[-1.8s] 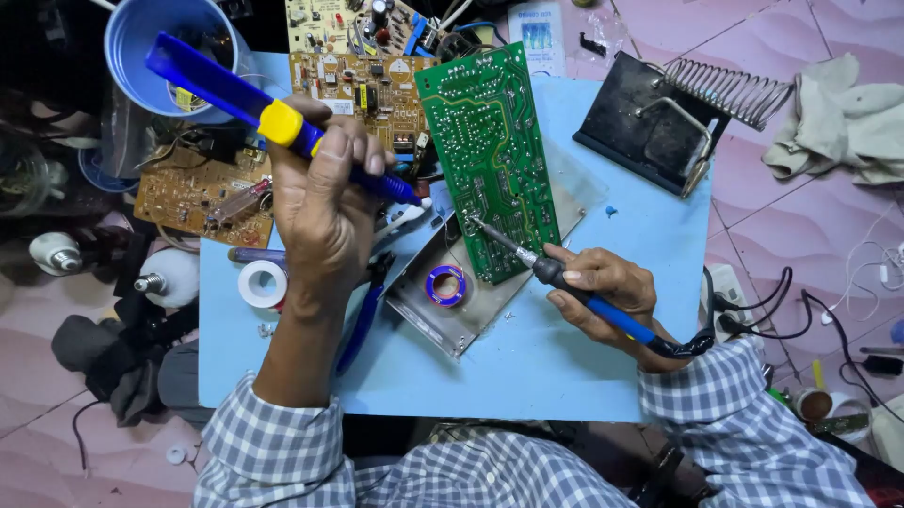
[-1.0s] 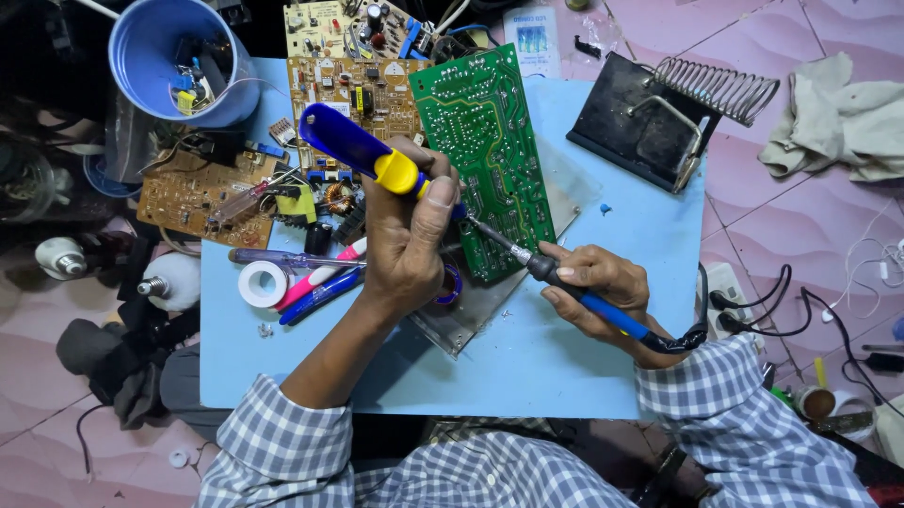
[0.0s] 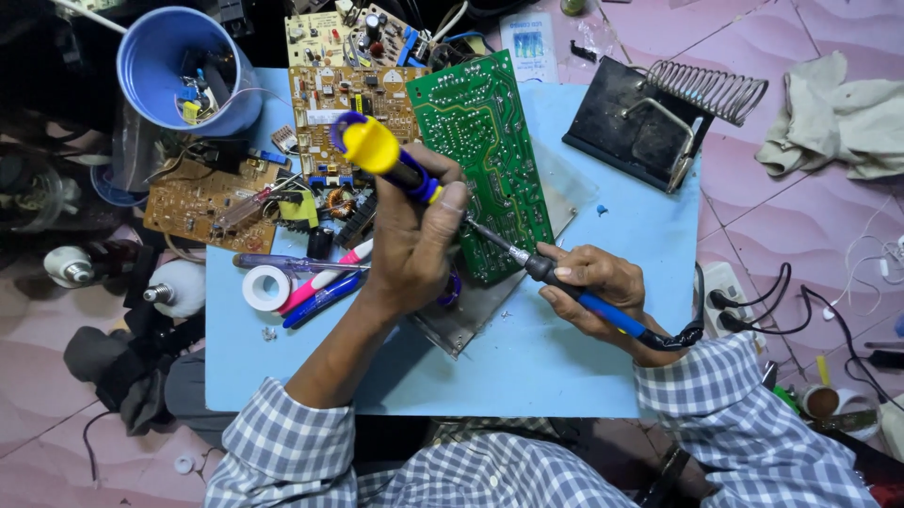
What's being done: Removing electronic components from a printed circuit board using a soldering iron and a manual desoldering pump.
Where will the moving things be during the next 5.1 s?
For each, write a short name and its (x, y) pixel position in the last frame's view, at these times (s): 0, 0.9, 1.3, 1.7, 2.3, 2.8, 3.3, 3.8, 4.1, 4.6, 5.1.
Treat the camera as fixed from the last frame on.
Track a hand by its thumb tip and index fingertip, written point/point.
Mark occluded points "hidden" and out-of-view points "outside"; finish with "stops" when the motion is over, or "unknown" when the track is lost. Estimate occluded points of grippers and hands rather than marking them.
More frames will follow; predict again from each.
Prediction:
blue and yellow desoldering pump: (405, 172) (314, 175) (376, 192) (384, 194) (397, 200) (423, 214) (379, 188) (410, 156) (424, 160) stops
left hand: (456, 192)/(456, 176) (341, 184)/(349, 157) (431, 195)/(410, 173) (437, 200)/(418, 177) (444, 202)/(426, 182) (467, 212)/(451, 198) (436, 195)/(422, 180) (439, 175)/(424, 149) (447, 180)/(434, 148) stops

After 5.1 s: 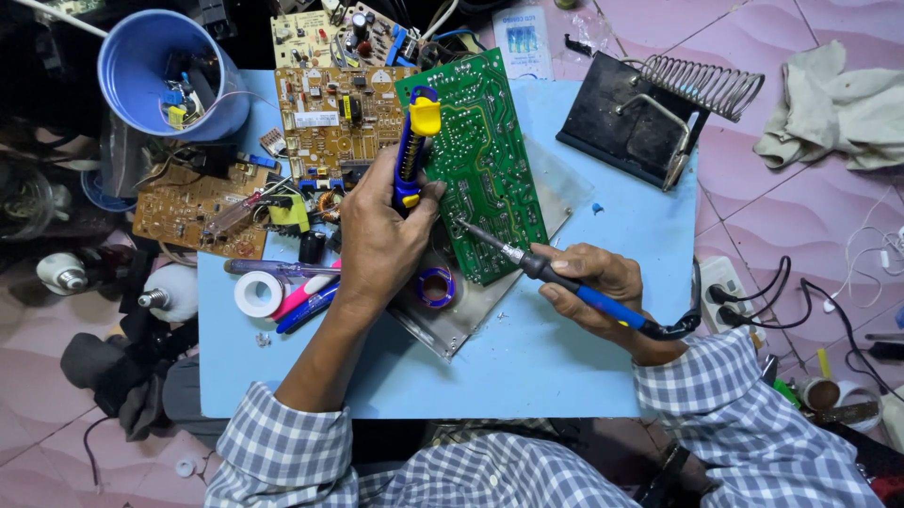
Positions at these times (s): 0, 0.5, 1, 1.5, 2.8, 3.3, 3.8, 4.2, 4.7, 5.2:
blue-handled soldering iron: (569, 285) (579, 249) (582, 239) (583, 243) (547, 313) stops
right hand: (545, 286)/(552, 272) (567, 245)/(567, 239) (569, 223)/(571, 238) (570, 230)/(573, 235) (526, 304)/(526, 303) (531, 304)/(521, 310) stops

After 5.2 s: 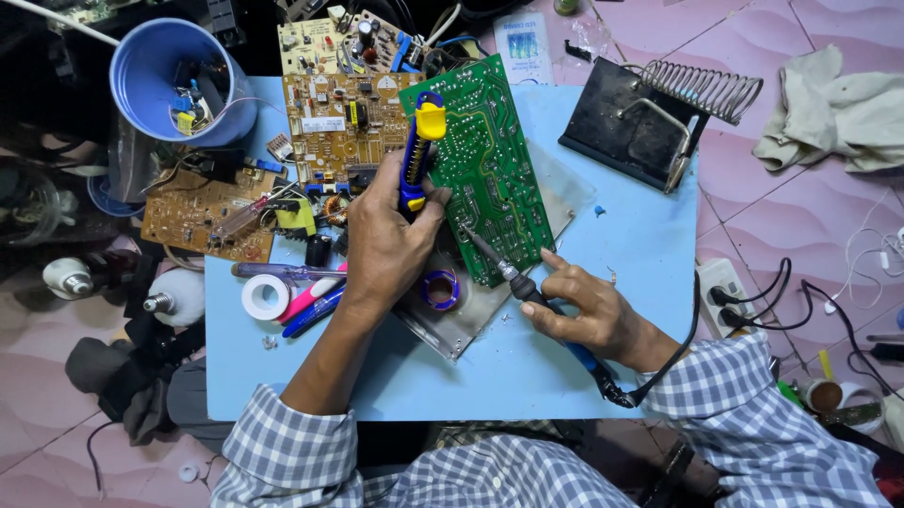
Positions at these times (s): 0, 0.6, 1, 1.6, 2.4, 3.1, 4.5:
blue and yellow desoldering pump: (417, 164) (416, 164) (416, 164) (312, 73) (302, 122) (291, 99) (487, 125)
left hand: (445, 191)/(433, 149) (444, 191)/(431, 149) (444, 191)/(429, 150) (352, 77)/(339, 37) (210, 76)/(321, 127) (306, 97)/(326, 94) (513, 159)/(503, 129)

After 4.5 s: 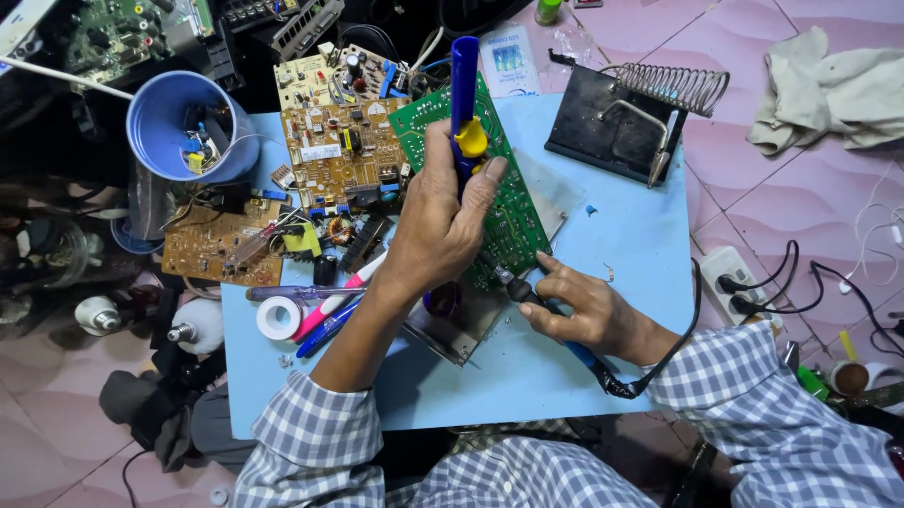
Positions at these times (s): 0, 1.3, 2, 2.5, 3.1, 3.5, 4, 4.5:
blue and yellow desoldering pump: (468, 141) (375, 131) (391, 140) stops
blue-handled soldering iron: (545, 315) (568, 292) (569, 287) (563, 292) (561, 296) (560, 296) (565, 289) (572, 287)
left hand: (494, 170)/(483, 143) (420, 153)/(403, 143) (421, 159)/(388, 128) (422, 158)/(390, 130) (421, 159)/(391, 128) (421, 159)/(390, 128) (422, 161)/(390, 131) (422, 167)/(382, 118)
right hand: (526, 310)/(527, 317) (552, 304)/(552, 275) (553, 299)/(553, 268) (545, 300)/(549, 273) (544, 301)/(549, 278) (546, 303)/(549, 279) (554, 295)/(550, 272) (557, 290)/(557, 274)

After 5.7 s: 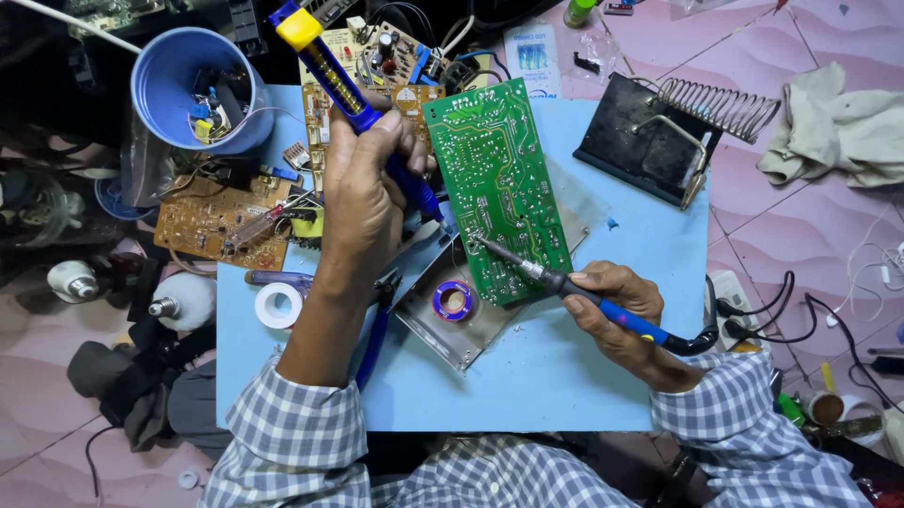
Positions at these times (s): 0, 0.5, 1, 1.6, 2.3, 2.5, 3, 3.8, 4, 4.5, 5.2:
blue and yellow desoldering pump: (362, 116) (395, 132) (402, 147) (416, 150) (355, 142) (359, 146) (370, 138) (406, 150) (397, 154) (388, 165) (340, 146)
left hand: (393, 118)/(387, 108) (433, 132)/(422, 120) (439, 149)/(428, 133) (456, 158)/(446, 140) (295, 131)/(383, 146) (318, 116)/(370, 140) (391, 144)/(401, 134) (452, 161)/(439, 148) (442, 160)/(429, 150) (435, 164)/(421, 157) (332, 139)/(370, 137)

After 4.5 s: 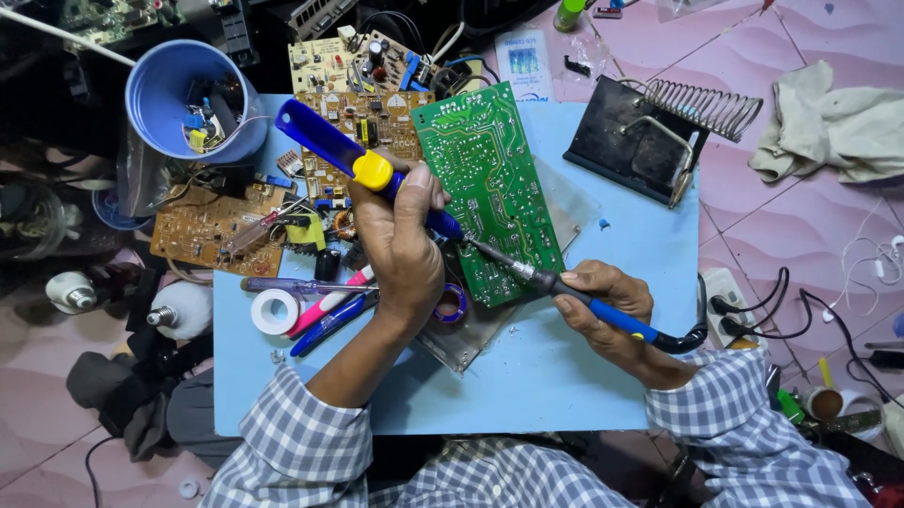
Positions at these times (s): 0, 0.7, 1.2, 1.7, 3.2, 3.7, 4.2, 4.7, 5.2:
blue and yellow desoldering pump: (376, 172) (327, 154) (316, 158) (370, 147) (391, 148) (355, 143) (343, 139) (338, 135) (356, 137)
left hand: (422, 170)/(409, 163) (319, 148)/(357, 145) (326, 170)/(345, 169) (418, 156)/(402, 143) (437, 156)/(425, 148) (372, 128)/(376, 124) (364, 120)/(363, 117) (369, 124)/(361, 107) (402, 136)/(385, 120)

